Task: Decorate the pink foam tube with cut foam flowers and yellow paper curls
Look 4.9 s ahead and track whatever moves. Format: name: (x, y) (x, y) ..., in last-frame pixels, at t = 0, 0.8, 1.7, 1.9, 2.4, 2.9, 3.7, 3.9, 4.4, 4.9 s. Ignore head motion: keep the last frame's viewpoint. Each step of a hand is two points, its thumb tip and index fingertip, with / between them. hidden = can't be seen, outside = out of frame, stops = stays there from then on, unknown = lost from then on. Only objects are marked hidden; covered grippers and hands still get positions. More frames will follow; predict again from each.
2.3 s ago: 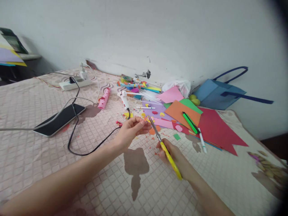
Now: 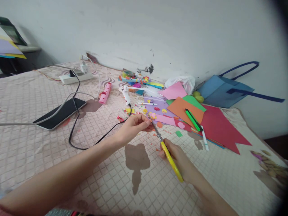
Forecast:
left hand: (153, 121)/(150, 125) (150, 125)/(147, 126) (151, 124)/(148, 126) (152, 123)/(149, 125) (152, 124)/(149, 126) (149, 127)/(146, 128) stops
right hand: (158, 150)/(163, 153) (158, 155)/(163, 157) (159, 152)/(165, 156) (159, 151)/(162, 155) (160, 151)/(165, 155) (161, 156)/(166, 158) stops

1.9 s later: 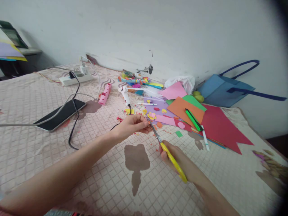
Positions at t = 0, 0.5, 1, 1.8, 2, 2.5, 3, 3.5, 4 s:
left hand: (151, 124)/(148, 126) (151, 124)/(149, 126) (148, 128)/(145, 129) (148, 126)/(144, 127) (148, 127)/(144, 127) (149, 126)/(145, 126) (148, 126)/(145, 127) (148, 129)/(145, 130) (147, 130)/(145, 131)
right hand: (159, 152)/(162, 156) (160, 152)/(165, 156) (161, 157)/(166, 158) (161, 156)/(164, 158) (162, 156)/(164, 158) (161, 153)/(165, 157) (161, 156)/(166, 157) (163, 154)/(166, 158) (164, 155)/(166, 159)

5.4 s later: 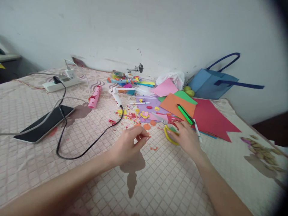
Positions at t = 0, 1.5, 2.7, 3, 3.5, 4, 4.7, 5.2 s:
left hand: (148, 138)/(148, 140) (151, 142)/(151, 145) (148, 142)/(149, 146) (150, 140)/(149, 144) (149, 139)/(147, 142) (150, 139)/(148, 142) (151, 139)/(149, 143) (149, 137)/(150, 145)
right hand: (171, 131)/(173, 123) (153, 141)/(153, 142) (152, 141)/(151, 141) (153, 141)/(150, 141) (153, 139)/(152, 141) (153, 140)/(153, 143) (154, 141)/(151, 142) (155, 142)/(150, 141)

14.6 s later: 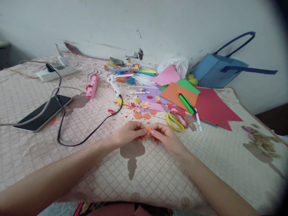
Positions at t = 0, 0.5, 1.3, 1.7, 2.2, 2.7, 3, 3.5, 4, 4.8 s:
left hand: (150, 131)/(147, 135) (149, 127)/(148, 136) (149, 128)/(146, 133) (148, 126)/(147, 132) (149, 129)/(146, 132) (148, 127)/(145, 131) (147, 127)/(145, 131) (148, 129)/(145, 132) (145, 126)/(144, 130) (144, 130)/(145, 131)
right hand: (150, 130)/(152, 134) (153, 131)/(148, 132) (155, 125)/(152, 132) (151, 130)/(152, 133) (151, 130)/(152, 133) (154, 125)/(150, 132) (151, 130)/(151, 133) (153, 127)/(152, 132) (153, 129)/(153, 131) (149, 131)/(149, 134)

